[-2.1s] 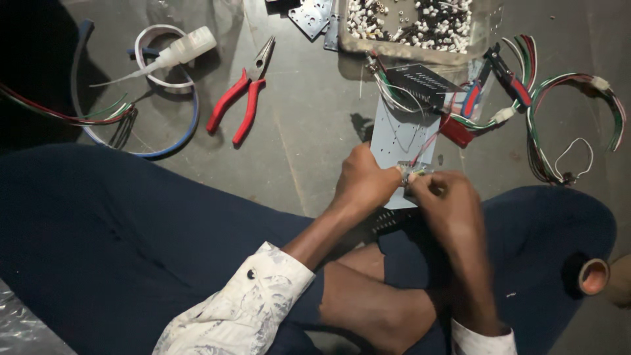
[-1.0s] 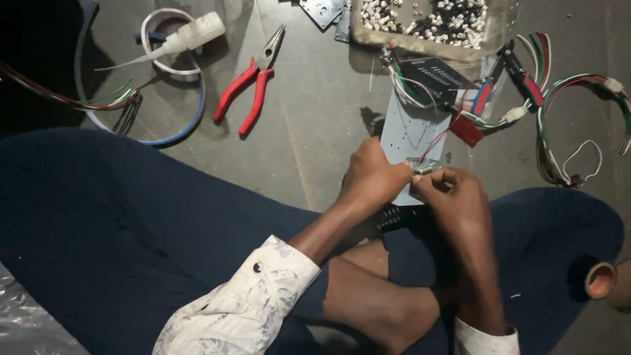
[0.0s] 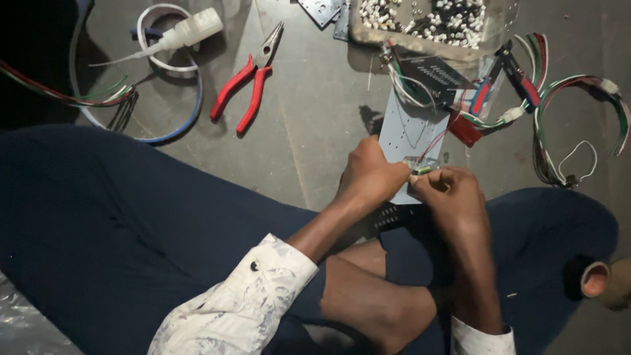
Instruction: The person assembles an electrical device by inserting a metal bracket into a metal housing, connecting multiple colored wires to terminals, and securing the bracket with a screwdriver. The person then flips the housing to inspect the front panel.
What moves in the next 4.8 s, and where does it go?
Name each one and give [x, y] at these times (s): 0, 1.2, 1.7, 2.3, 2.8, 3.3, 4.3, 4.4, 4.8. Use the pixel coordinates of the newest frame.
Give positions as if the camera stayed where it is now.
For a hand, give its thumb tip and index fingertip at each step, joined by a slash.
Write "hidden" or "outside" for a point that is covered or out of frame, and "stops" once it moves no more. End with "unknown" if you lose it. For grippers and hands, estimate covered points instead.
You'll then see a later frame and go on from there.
right hand: [416, 179]/[420, 187] [419, 176]/[423, 183] [422, 178]/[422, 181] [432, 189]/[421, 183] [436, 188]/[418, 184] [434, 189]/[417, 183] [433, 186]/[416, 183] [432, 184]/[418, 180] [433, 190]/[416, 179]

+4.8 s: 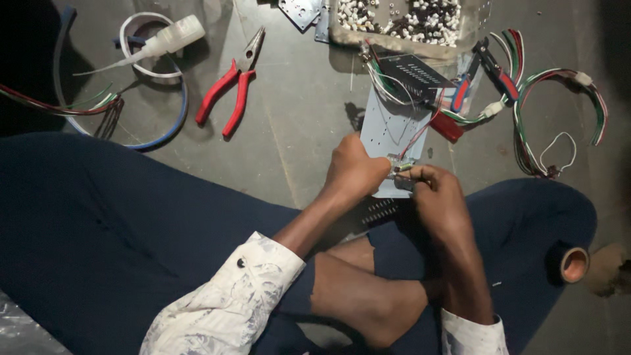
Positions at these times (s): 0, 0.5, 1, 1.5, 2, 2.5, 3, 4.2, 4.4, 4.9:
grey metal housing with wires: [396, 127] [384, 132] [378, 134] [460, 162] [428, 178] [403, 167] [397, 170] [399, 175] [394, 174] [355, 168]
red-handled screwdriver: [444, 125] [444, 125] [444, 125] [444, 125] [444, 125] [444, 125] [444, 125] [438, 119] [433, 119] [501, 129]
metal bracket with small wired board: [402, 168] [403, 159] [413, 148] [505, 167] [461, 159] [448, 149] hidden hidden hidden hidden
left hand: [381, 159]/[379, 151] [386, 155]/[379, 149] [393, 159]/[390, 147] [449, 233]/[415, 246] [443, 180]/[461, 139] [439, 160]/[444, 135] [445, 159]/[452, 139] [404, 152]/[422, 119] [401, 152]/[414, 119] [376, 163]/[384, 108]
right hand: [418, 186]/[400, 177] [440, 169]/[440, 156] [462, 156]/[440, 143] [561, 183]/[558, 137] [499, 143]/[482, 118] [485, 139]/[464, 116] [465, 141]/[457, 116] [442, 136]/[461, 114] [429, 139]/[446, 122] [515, 141]/[508, 128]

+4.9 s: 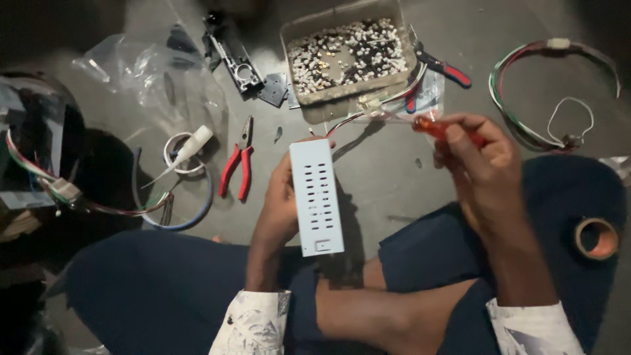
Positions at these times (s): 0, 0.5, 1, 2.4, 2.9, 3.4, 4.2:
grey metal housing with wires: [317, 197] [315, 195] [320, 194] [304, 180] [308, 179] [313, 182] [319, 193]
red-handled screwdriver: [434, 128] [438, 130] [433, 127] [399, 138] [394, 139] [398, 139] [406, 162]
left hand: [331, 189]/[326, 145] [336, 187]/[329, 142] [335, 185]/[330, 145] [320, 163]/[317, 130] [323, 163]/[319, 130] [325, 168]/[322, 133] [325, 175]/[325, 140]
right hand: [448, 134]/[441, 124] [449, 123]/[465, 108] [448, 122]/[462, 117] [421, 129]/[422, 122] [422, 131]/[423, 118] [421, 129]/[429, 118] [414, 161]/[418, 151]

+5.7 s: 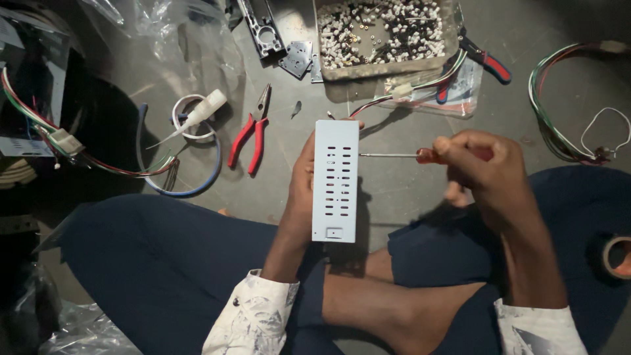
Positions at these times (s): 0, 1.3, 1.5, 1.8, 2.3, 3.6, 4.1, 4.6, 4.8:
grey metal housing with wires: [335, 181] [335, 181] [335, 182] [339, 182] [397, 186] [374, 184] [369, 184] stops
red-handled screwdriver: [432, 156] [433, 154] [433, 154] [434, 155] [448, 141] [408, 131] stops
left hand: [348, 163]/[352, 122] [351, 166]/[352, 124] [352, 168]/[352, 123] [357, 167]/[355, 122] [401, 173]/[409, 145] [389, 190]/[378, 141] [385, 186]/[378, 134] stops
right hand: [440, 145]/[436, 157] [445, 150]/[433, 152] [445, 149]/[433, 154] [449, 148]/[435, 157] [446, 148]/[443, 136] [402, 159]/[406, 147] [400, 155]/[410, 151] stops

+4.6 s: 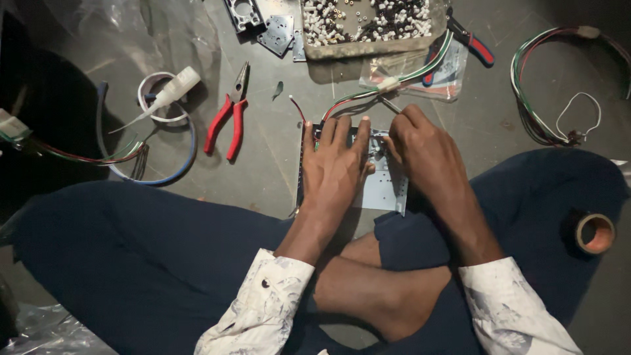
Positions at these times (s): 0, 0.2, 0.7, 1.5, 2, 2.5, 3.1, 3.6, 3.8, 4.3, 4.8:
grey metal housing with wires: [356, 168] [355, 169] [355, 168] [357, 170] [357, 169] [352, 170] [356, 168] [358, 168] [357, 168] [351, 158] [346, 155]
left hand: [370, 170]/[366, 117] [370, 170]/[366, 118] [369, 169]/[366, 117] [351, 162]/[356, 148] [335, 172]/[337, 180] [358, 244]/[348, 224] [315, 203]/[284, 179] [323, 197]/[297, 174] [302, 187]/[297, 173] [327, 172]/[315, 146] [355, 181]/[339, 177]
right hand: [388, 138]/[399, 134] [388, 138]/[399, 134] [389, 140]/[396, 134] [392, 143]/[396, 131] [391, 143]/[397, 132] [390, 143]/[394, 131] [396, 141]/[418, 127] [397, 144]/[416, 132] [398, 140]/[416, 131] [400, 123]/[411, 124] [388, 137]/[410, 132]

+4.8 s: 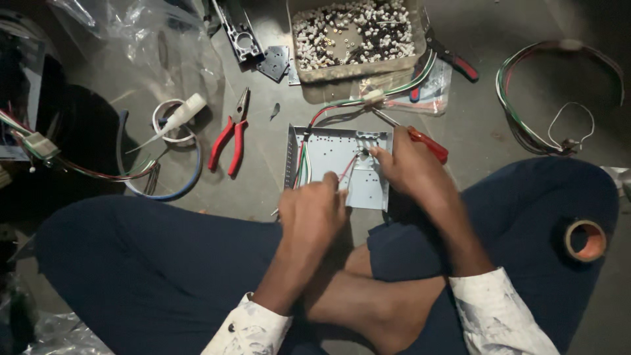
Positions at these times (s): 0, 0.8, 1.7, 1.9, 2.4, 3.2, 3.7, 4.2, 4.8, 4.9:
grey metal housing with wires: [338, 168] [378, 91] [228, 72] outside outside outside stops
metal bracket with small wired board: [366, 153] [408, 105] [261, 117] [31, 90] hidden hidden hidden hidden hidden hidden
plastic tray of small black and white parts: [355, 33] [355, 33] [355, 33] [355, 33] [355, 33] [355, 33] [355, 33] [341, 24] [347, 19] [347, 19]
left hand: [345, 192]/[330, 188] [305, 175]/[292, 165] [189, 153]/[203, 133] outside outside outside [267, 76]/[260, 62] [324, 107]/[300, 58] [328, 97]/[312, 58] [327, 94]/[311, 58]
right hand: [377, 150]/[399, 145] [426, 113]/[440, 112] [367, 139]/[359, 130] [365, 140]/[358, 139] [353, 153]/[347, 152] [339, 163]/[339, 163] [369, 128]/[373, 121] [430, 18]/[437, 20] [441, 19]/[442, 22] [461, 18]/[457, 25]

